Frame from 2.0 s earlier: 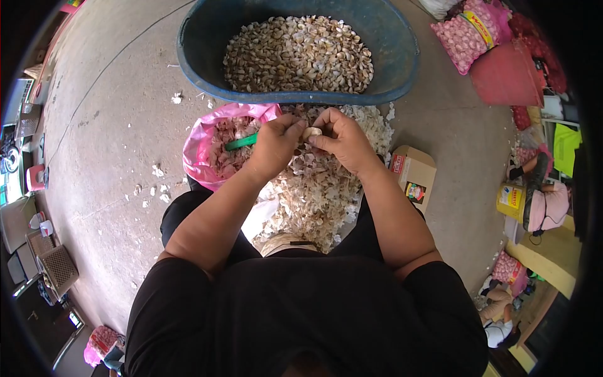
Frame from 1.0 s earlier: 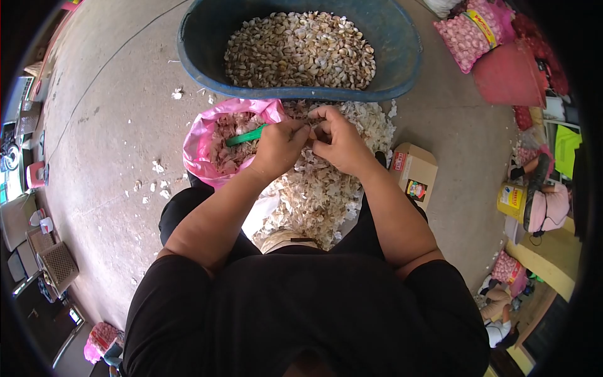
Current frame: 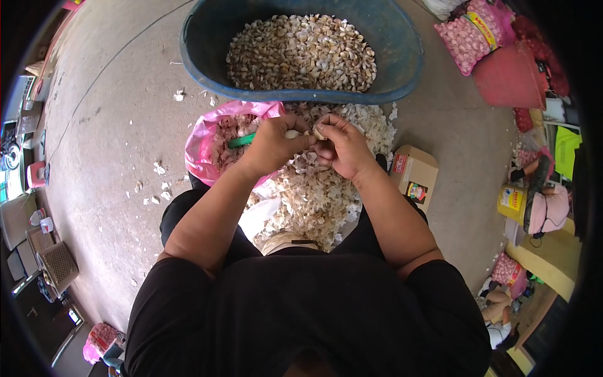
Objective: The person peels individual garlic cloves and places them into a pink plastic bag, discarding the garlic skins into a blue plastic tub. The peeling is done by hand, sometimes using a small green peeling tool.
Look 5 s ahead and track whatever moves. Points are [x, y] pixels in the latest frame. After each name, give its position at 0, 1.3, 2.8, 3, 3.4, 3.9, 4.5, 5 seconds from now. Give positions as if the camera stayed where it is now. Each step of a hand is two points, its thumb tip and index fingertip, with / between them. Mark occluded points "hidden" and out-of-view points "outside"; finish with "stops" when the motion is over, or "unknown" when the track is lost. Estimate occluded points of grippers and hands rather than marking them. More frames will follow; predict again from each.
garlic clove: [318, 132] [305, 124] [330, 109] [330, 61] hidden hidden hidden hidden
partial garlic bulb: [293, 135] hidden [298, 139] [292, 126] [297, 127] [302, 128] [305, 119] [301, 129]
left hand: [313, 141]/[307, 134] [286, 110]/[307, 118] [300, 121]/[308, 123] [293, 115]/[303, 113] [293, 113]/[304, 122] [290, 112]/[305, 127] [295, 112]/[304, 121] [290, 111]/[309, 125]
right hand: [321, 126]/[319, 129] [301, 126]/[310, 117] [338, 106]/[326, 111] [327, 99]/[323, 104] [298, 127]/[304, 129] [299, 131]/[311, 139] [303, 123]/[300, 124] [309, 129]/[313, 137]

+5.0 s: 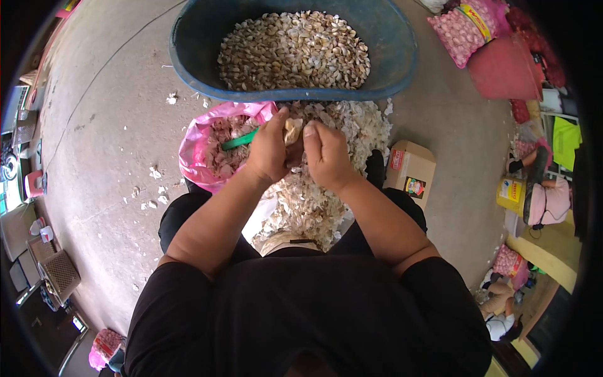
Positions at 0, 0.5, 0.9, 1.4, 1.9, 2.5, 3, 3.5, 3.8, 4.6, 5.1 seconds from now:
partial garlic bulb: [293, 130] [301, 137] [305, 133] [286, 117] [292, 130] [305, 131] [297, 137] [298, 123] [303, 126] [295, 122] [297, 130]
left hand: [281, 111]/[301, 125] [306, 148]/[296, 138] [307, 137]/[303, 129] [293, 120]/[292, 112] [302, 130]/[302, 124] [304, 126]/[310, 122] [293, 119]/[300, 121] [295, 120]/[299, 116] [301, 124]/[305, 121] [287, 116]/[297, 121] [289, 117]/[301, 119]
right hand: [301, 129]/[305, 137] [302, 134]/[308, 131] [315, 121]/[309, 123] [326, 127]/[319, 122] [305, 123]/[313, 127] [300, 140]/[318, 131] [295, 144]/[302, 136] [306, 125]/[306, 120] [302, 135]/[313, 130] [303, 135]/[307, 119] [300, 127]/[305, 125]

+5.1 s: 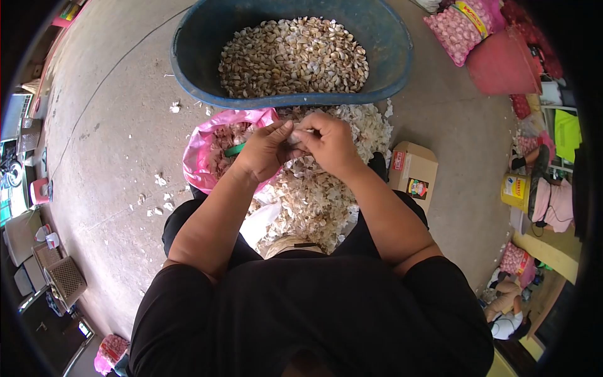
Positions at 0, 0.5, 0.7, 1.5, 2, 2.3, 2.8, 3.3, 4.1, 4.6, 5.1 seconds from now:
left hand: [287, 123]/[298, 124] [285, 121]/[294, 120] [286, 120]/[297, 120] [288, 121]/[291, 123] [292, 117]/[300, 127] [282, 119]/[293, 131] [290, 118]/[293, 129] [298, 122]/[297, 131] [299, 137]/[297, 125] [302, 132]/[302, 128] [309, 167]/[309, 160]
right hand: [298, 132]/[302, 129] [293, 132]/[304, 133] [294, 125]/[306, 131] [295, 128]/[305, 136] [291, 136]/[302, 140] [289, 135]/[299, 144] [304, 118]/[302, 132] [302, 123]/[301, 132] [305, 122]/[297, 139] [326, 110]/[323, 128] [308, 157]/[300, 159]

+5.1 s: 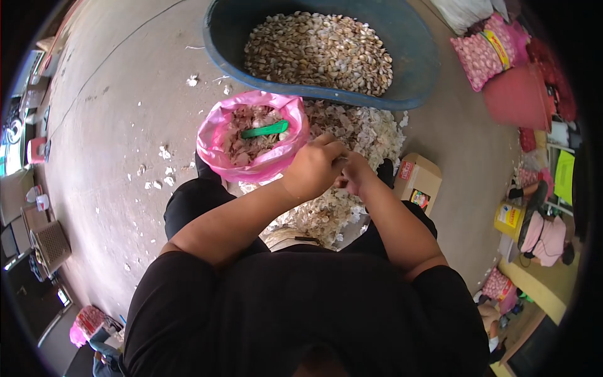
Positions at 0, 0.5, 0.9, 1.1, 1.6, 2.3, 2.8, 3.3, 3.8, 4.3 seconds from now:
green utility knife: [265, 130] [265, 130] [265, 130] [256, 134] [314, 132] [278, 155] [283, 129] [261, 130] [258, 138] [258, 138]
whole garlic bulb: hidden hidden hidden hidden hidden [231, 142] [229, 129] [209, 122] [213, 115] [287, 135]
left hand: [340, 162]/[342, 154] [291, 140]/[280, 121] [253, 142]/[248, 145] [244, 121]/[240, 122] [243, 107]/[248, 113] [211, 118]/[243, 129] [210, 114]/[230, 113] [181, 113]/[213, 108] [185, 92]/[216, 90] [279, 102]/[289, 116]
right hand: [333, 152]/[324, 153] [345, 89]/[329, 97] [269, 134]/[267, 130] [271, 134]/[269, 131] [318, 134]/[314, 139] [283, 202]/[281, 175] [274, 191]/[275, 159] [252, 197]/[247, 164] [234, 138]/[229, 114] [282, 143]/[297, 149]

